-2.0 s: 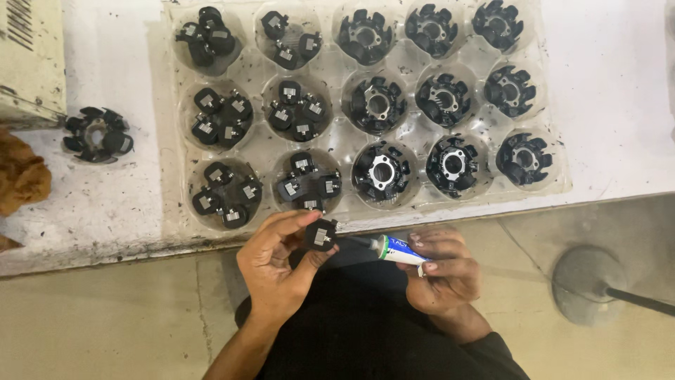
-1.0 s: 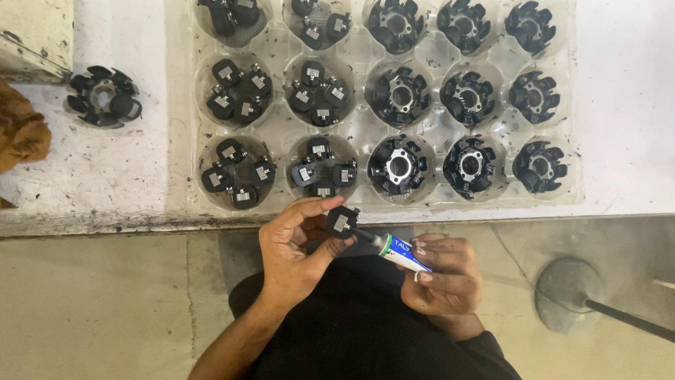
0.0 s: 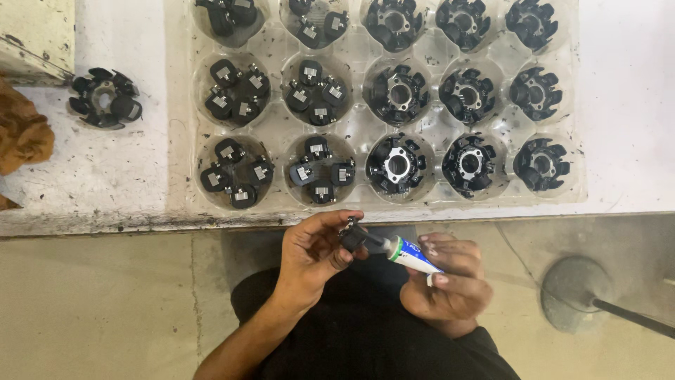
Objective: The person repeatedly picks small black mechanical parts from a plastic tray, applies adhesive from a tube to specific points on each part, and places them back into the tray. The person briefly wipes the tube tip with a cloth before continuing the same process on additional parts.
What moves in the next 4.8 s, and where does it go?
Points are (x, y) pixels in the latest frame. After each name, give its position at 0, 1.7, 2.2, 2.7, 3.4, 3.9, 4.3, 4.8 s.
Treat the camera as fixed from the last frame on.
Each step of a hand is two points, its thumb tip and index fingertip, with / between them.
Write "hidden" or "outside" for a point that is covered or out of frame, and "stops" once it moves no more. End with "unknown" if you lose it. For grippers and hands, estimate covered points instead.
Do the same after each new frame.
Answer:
blue and white adhesive tube: (408, 254) (454, 238) (446, 230) (438, 224) (417, 227) (406, 228) (373, 265) (369, 270)
small black coil part: (352, 236) hidden outside (328, 1) stops
small black coil part: (243, 8) (243, 8) (243, 8) (243, 8) (243, 6) (234, 147) (288, 247) (301, 251)
right hand: (408, 259)/(445, 271) (458, 247)/(492, 256) (450, 239)/(482, 246) (443, 233)/(473, 240) (423, 236)/(450, 237) (404, 236)/(439, 241) (373, 273)/(409, 280) (370, 273)/(397, 288)

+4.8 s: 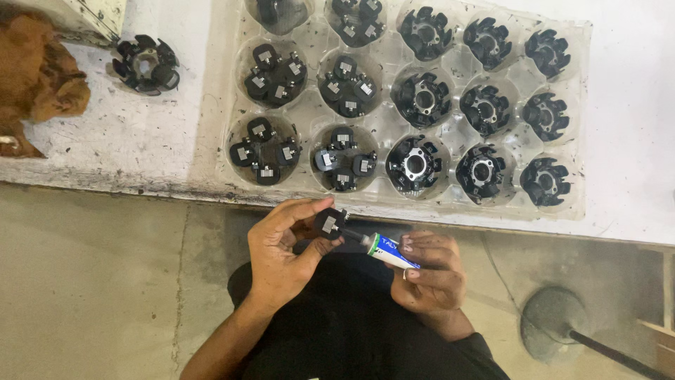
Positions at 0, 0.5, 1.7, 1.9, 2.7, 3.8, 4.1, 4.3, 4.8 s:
blue and white adhesive tube: (388, 251) (386, 250) (393, 240) (392, 240) (417, 221) (425, 213) (396, 233) (388, 241) (390, 243)
small black coil part: (330, 223) (331, 218) (346, 226) (343, 227) hidden (301, 8) stops
small black coil part: (268, 12) hidden hidden hidden hidden (277, 64) (310, 199) (324, 215) (337, 215)
left hand: (336, 238)/(330, 201) (337, 235)/(332, 196) (337, 243)/(346, 210) (335, 241)/(343, 209) unknown
right hand: (386, 256)/(415, 267) (392, 255)/(410, 268) (392, 242)/(423, 258) (391, 243)/(423, 257) (417, 227)/(448, 234) (426, 222)/(458, 227) (396, 239)/(429, 244) (388, 245)/(421, 253) (390, 247)/(420, 259)

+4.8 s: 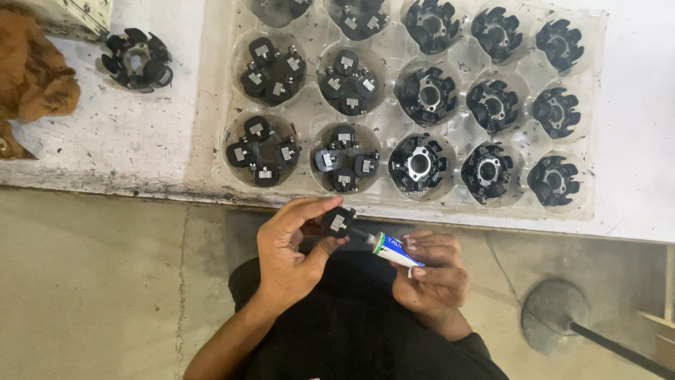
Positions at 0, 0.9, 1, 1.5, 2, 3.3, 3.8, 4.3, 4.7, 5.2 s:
blue and white adhesive tube: (392, 249) (389, 247) (396, 247) (397, 245) (396, 246) (417, 235) (414, 233) (426, 235) (405, 243) (386, 263)
small black coil part: (337, 222) (333, 217) (338, 222) (349, 230) (347, 231) (271, 12) stops
small black coil part: outside outside outside outside outside outside (272, 58) (283, 140) (293, 221) (325, 232)
left hand: (338, 235)/(337, 200) (343, 236)/(336, 197) (347, 239)/(340, 201) (345, 247)/(352, 213) (337, 244)/(350, 215) unknown
right hand: (393, 252)/(424, 267) (390, 250)/(421, 265) (393, 249)/(427, 264) (391, 250)/(426, 264) (394, 249)/(429, 264) (418, 241)/(447, 251) (414, 240)/(443, 248) (428, 241)/(457, 249) (403, 252)/(437, 258) (385, 265)/(419, 282)

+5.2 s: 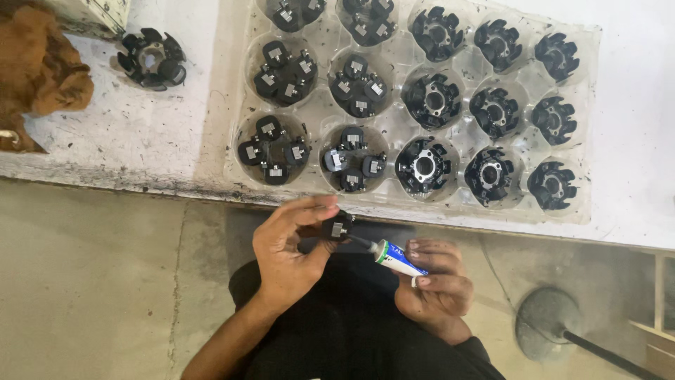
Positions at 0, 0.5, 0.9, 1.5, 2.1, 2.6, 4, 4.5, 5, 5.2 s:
blue and white adhesive tube: (395, 259) (392, 253) (394, 254) (411, 250) (401, 247) (408, 245) (424, 223) (420, 225) (433, 232) (432, 235)
small black coil part: (337, 227) (338, 222) (340, 220) (352, 226) (353, 230) (347, 224) hidden outside stops
small black coil part: outside outside outside outside outside outside outside outside outside (326, 76)
left hand: (341, 234)/(333, 208) (337, 236)/(336, 199) (344, 236)/(341, 198) (357, 244)/(353, 206) (348, 246)/(355, 214) (342, 234)/(343, 201) unknown
right hand: (394, 261)/(429, 276) (395, 255)/(420, 270) (399, 255)/(422, 271) (404, 251)/(442, 267) (397, 250)/(431, 264) (407, 248)/(440, 261) (424, 230)/(453, 239) (420, 231)/(449, 238) (432, 239)/(465, 247) (426, 242)/(461, 251)

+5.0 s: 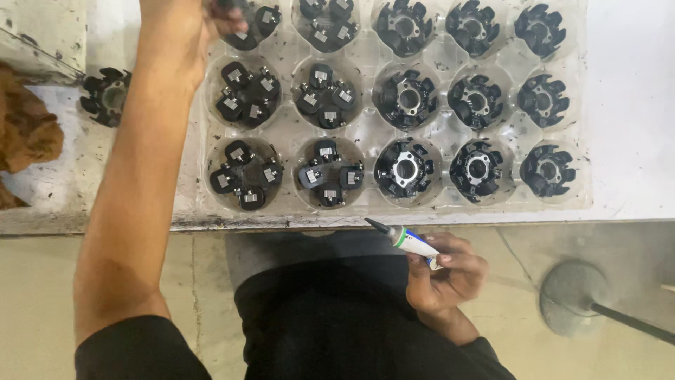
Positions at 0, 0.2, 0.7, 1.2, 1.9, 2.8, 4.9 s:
blue and white adhesive tube: (416, 244) (413, 248) (398, 262) (390, 267) (383, 265) (399, 265) (401, 250)
small black coil part: (225, 5) (278, 100) (318, 233) (317, 246) (315, 245) (325, 251) hidden
left hand: outside (279, 119)/(277, 83) (331, 239)/(326, 208) (336, 260)/(325, 220) (333, 255)/(325, 215) (338, 266)/(335, 227) unknown
right hand: (415, 252)/(450, 258) (409, 256)/(445, 263) (394, 263)/(434, 277) (388, 269)/(421, 284) (386, 264)/(411, 281) (393, 265)/(430, 281) (400, 256)/(431, 265)

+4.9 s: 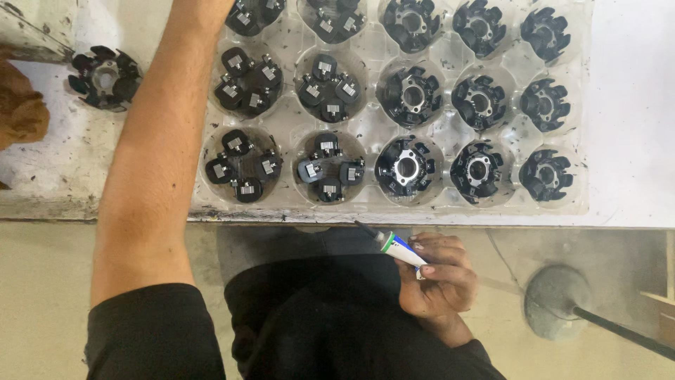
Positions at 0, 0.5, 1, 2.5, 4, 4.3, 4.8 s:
blue and white adhesive tube: (402, 249) (401, 245) (427, 239) (490, 212) (522, 191) (538, 179) (563, 150)
clear plastic parts tray: (402, 96) (402, 96) (402, 96) (384, 100) (465, 100) (470, 95) (477, 87)
right hand: (399, 256)/(432, 265) (399, 252)/(431, 262) (425, 242)/(457, 253) (486, 222)/(506, 224) (517, 197)/(535, 200) (534, 180)/(554, 182) (564, 155)/(582, 154)

